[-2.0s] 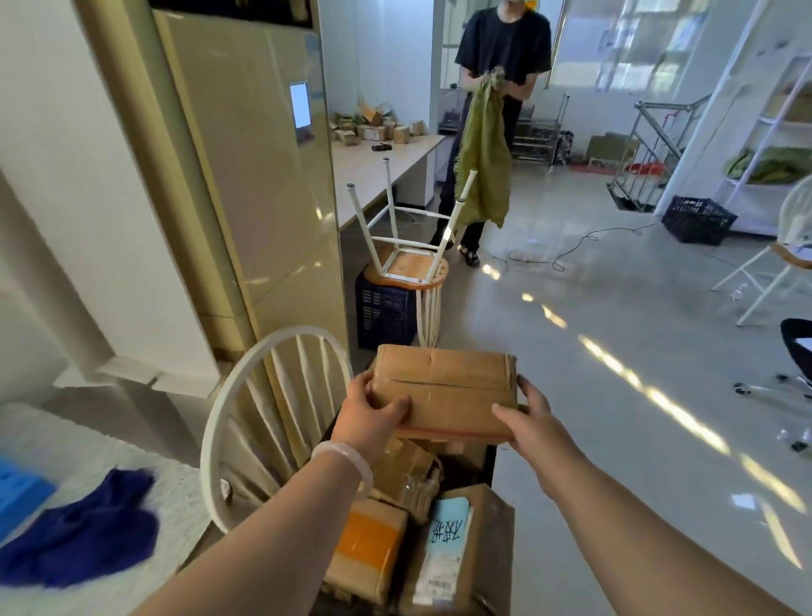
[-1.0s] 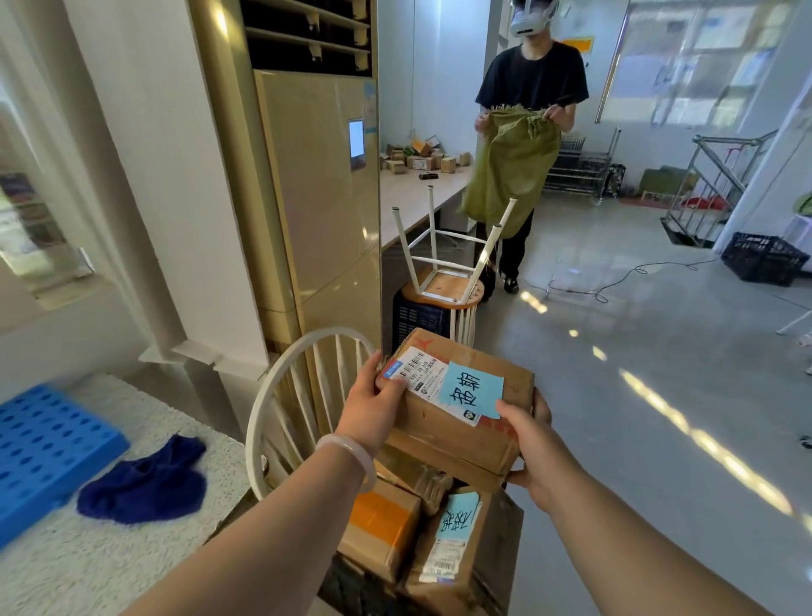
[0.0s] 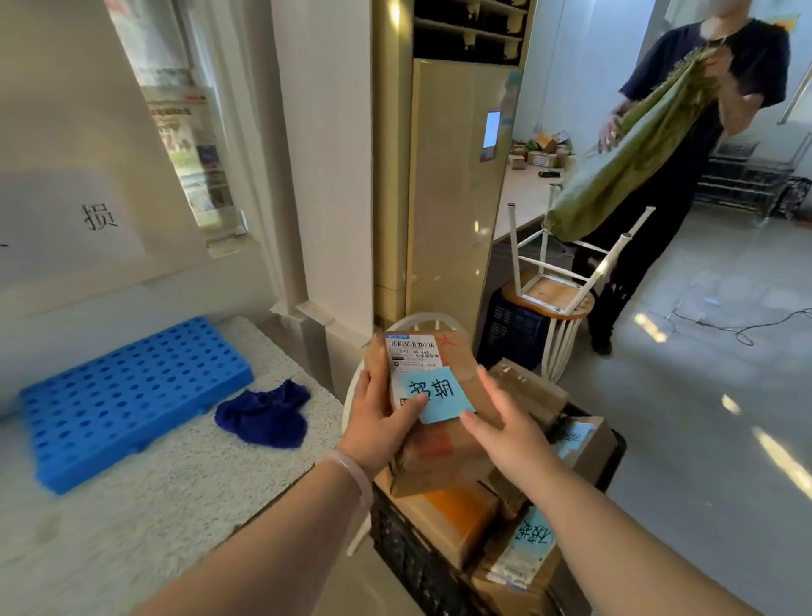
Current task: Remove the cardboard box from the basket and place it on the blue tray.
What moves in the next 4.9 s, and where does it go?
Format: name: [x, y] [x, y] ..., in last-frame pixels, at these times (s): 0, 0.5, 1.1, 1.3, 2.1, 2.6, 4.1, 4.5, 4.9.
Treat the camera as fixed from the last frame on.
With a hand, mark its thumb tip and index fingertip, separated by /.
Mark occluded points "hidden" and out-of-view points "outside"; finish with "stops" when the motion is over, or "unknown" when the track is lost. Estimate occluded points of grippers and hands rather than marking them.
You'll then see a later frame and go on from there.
cardboard box with red markings and blue note: [429, 409] [174, 441] outside outside outside outside outside outside hidden
left hand: [433, 388]/[390, 339] [207, 462]/[191, 394] outside outside outside outside outside outside outside
right hand: [459, 407]/[480, 361] [236, 439]/[250, 384] outside outside outside outside outside outside outside

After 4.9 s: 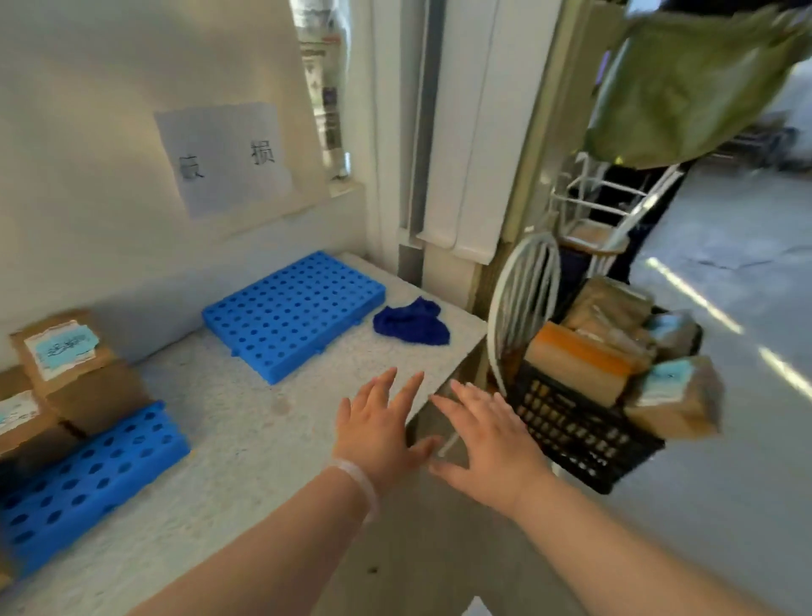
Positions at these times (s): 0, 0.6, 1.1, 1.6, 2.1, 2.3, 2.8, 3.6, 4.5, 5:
small cardboard box with blue 破损 note: [676, 398] [676, 398] [676, 398] [679, 397] [721, 388] [735, 365] [770, 343] [737, 311] [649, 293] [486, 274]
left hand: [439, 432]/[419, 363] [625, 404]/[620, 347] [609, 334]/[613, 299] [655, 370]/[660, 338] [705, 378]/[691, 349] [742, 360]/[707, 328] [754, 347]/[764, 299] [737, 313]/[686, 265] [671, 312]/[640, 255] [501, 291]/[466, 248]
right hand: [427, 453]/[433, 383] [619, 422]/[643, 374] [616, 349]/[651, 326] [676, 381]/[729, 364] [748, 385]/[771, 371] [767, 363]/[793, 351] [806, 307]/outside [775, 303]/[782, 309] [672, 289]/[676, 276] [501, 285]/[501, 247]

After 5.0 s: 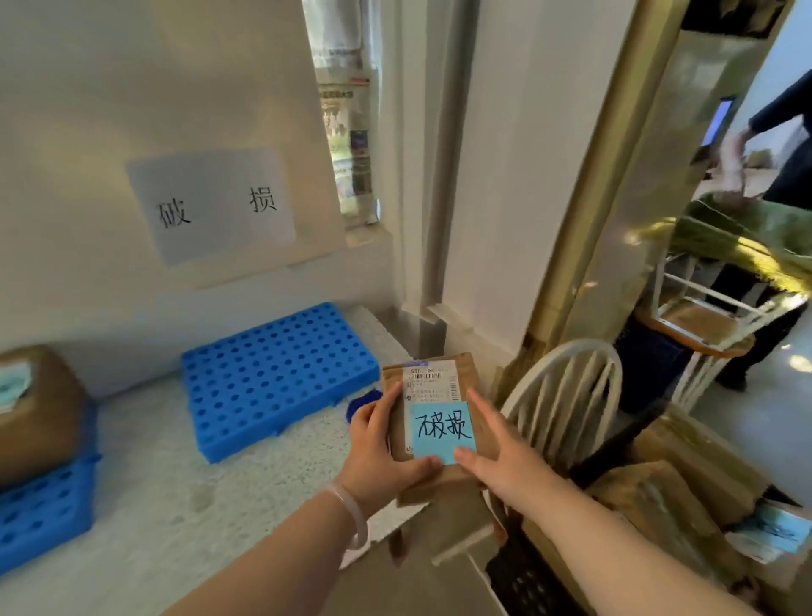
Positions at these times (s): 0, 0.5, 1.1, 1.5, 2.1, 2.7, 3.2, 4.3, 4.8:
small cardboard box with blue 破损 note: [434, 422] [262, 388] [228, 396] [226, 395] [222, 389] [211, 355] stops
left hand: [443, 459]/[404, 382] [258, 405]/[215, 357] [222, 417]/[180, 382] [219, 412]/[178, 378] [199, 416]/[200, 396] [201, 378]/[192, 356] [213, 381]/[202, 352] [629, 565]/[645, 479] [679, 574]/[677, 493]
right hand: [451, 446]/[469, 382] [263, 397]/[280, 351] [220, 408]/[239, 363] [217, 403]/[233, 358] [217, 433]/[220, 396] [188, 384]/[202, 351] [218, 409]/[225, 366] [613, 582]/[687, 529] [706, 610]/[775, 571]

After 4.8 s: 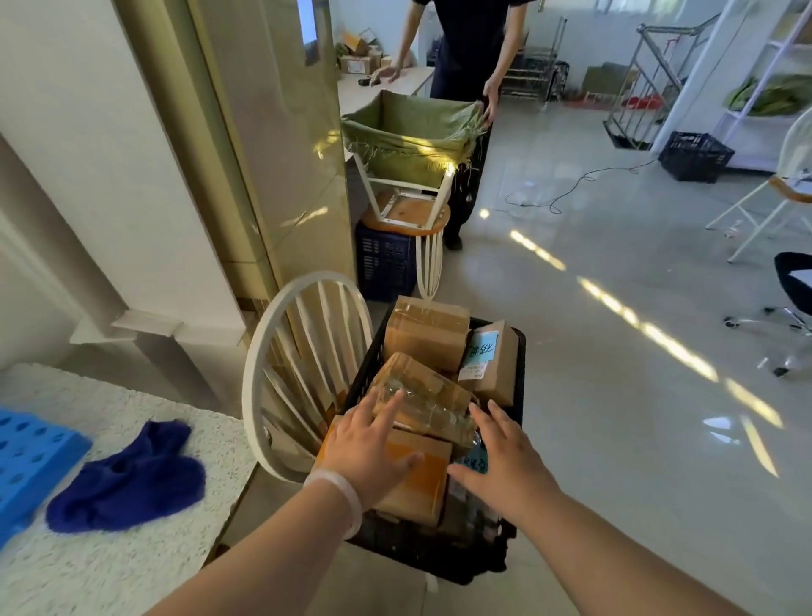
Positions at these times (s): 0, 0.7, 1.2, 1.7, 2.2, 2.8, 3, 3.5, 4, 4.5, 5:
worn clear-taped cardboard box with blue note: [425, 398] [421, 400] [433, 360] [462, 368] [480, 383] [400, 416] [349, 433] outside hidden hidden hidden
left hand: [422, 447]/[401, 383] [404, 418]/[394, 355] [406, 367]/[379, 313] [431, 363]/[399, 306] [472, 394]/[423, 322] [423, 466]/[376, 380] [372, 483]/[312, 403] outside unknown
right hand: [445, 461]/[474, 396] [430, 421]/[468, 397] [447, 394]/[477, 359] [498, 374]/[510, 348] [522, 384]/[524, 384] [432, 446]/[442, 363] [376, 469]/[376, 383] outside unknown

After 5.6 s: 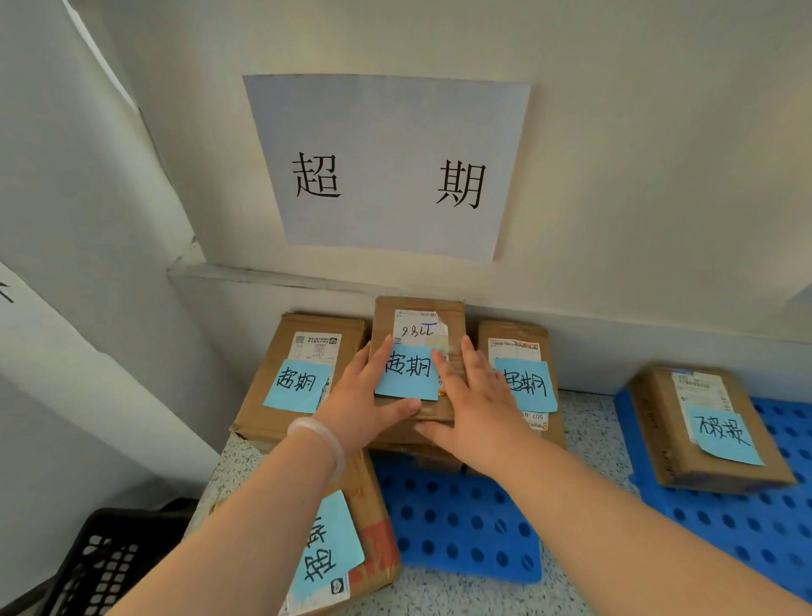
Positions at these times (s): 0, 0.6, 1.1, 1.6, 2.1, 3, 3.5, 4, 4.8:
cardboard box with red markings and blue note: [324, 540] [324, 540] [307, 527] [306, 509] [295, 524] hidden hidden hidden hidden
left hand: [418, 397]/[389, 330] [359, 521]/[333, 434] [309, 597]/[297, 508] [284, 564]/[295, 488] [343, 594]/[329, 490] unknown
right hand: [413, 418]/[437, 342] [398, 518]/[383, 443] outside/[357, 526] outside/[323, 554] outside/[376, 550] outside unknown

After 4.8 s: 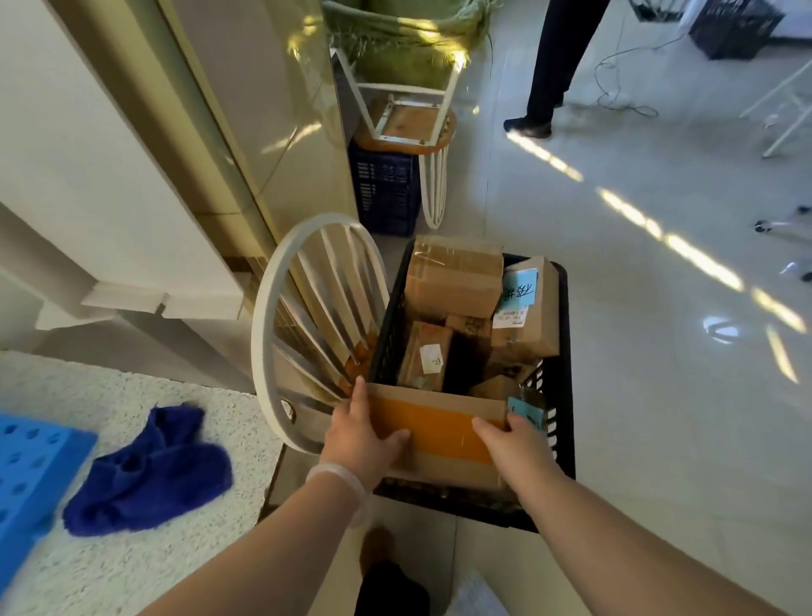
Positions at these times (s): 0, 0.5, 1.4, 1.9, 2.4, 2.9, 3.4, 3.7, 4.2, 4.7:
cardboard box with orange tape: [435, 436] [486, 444] [575, 498] [585, 490] [628, 494] [578, 501] [318, 501] outside outside outside
left hand: [404, 424]/[357, 373] [442, 413]/[387, 397] [500, 486]/[442, 456] [535, 484]/[469, 433] [663, 565]/[496, 442] [616, 607]/[455, 509] outside/[214, 544] outside outside unknown
right hand: [473, 417]/[498, 409] [566, 408]/[572, 395] [685, 461]/[685, 424] [692, 456]/[701, 386] [683, 462]/[719, 371] [582, 540]/[615, 440] outside/[319, 499] outside outside unknown

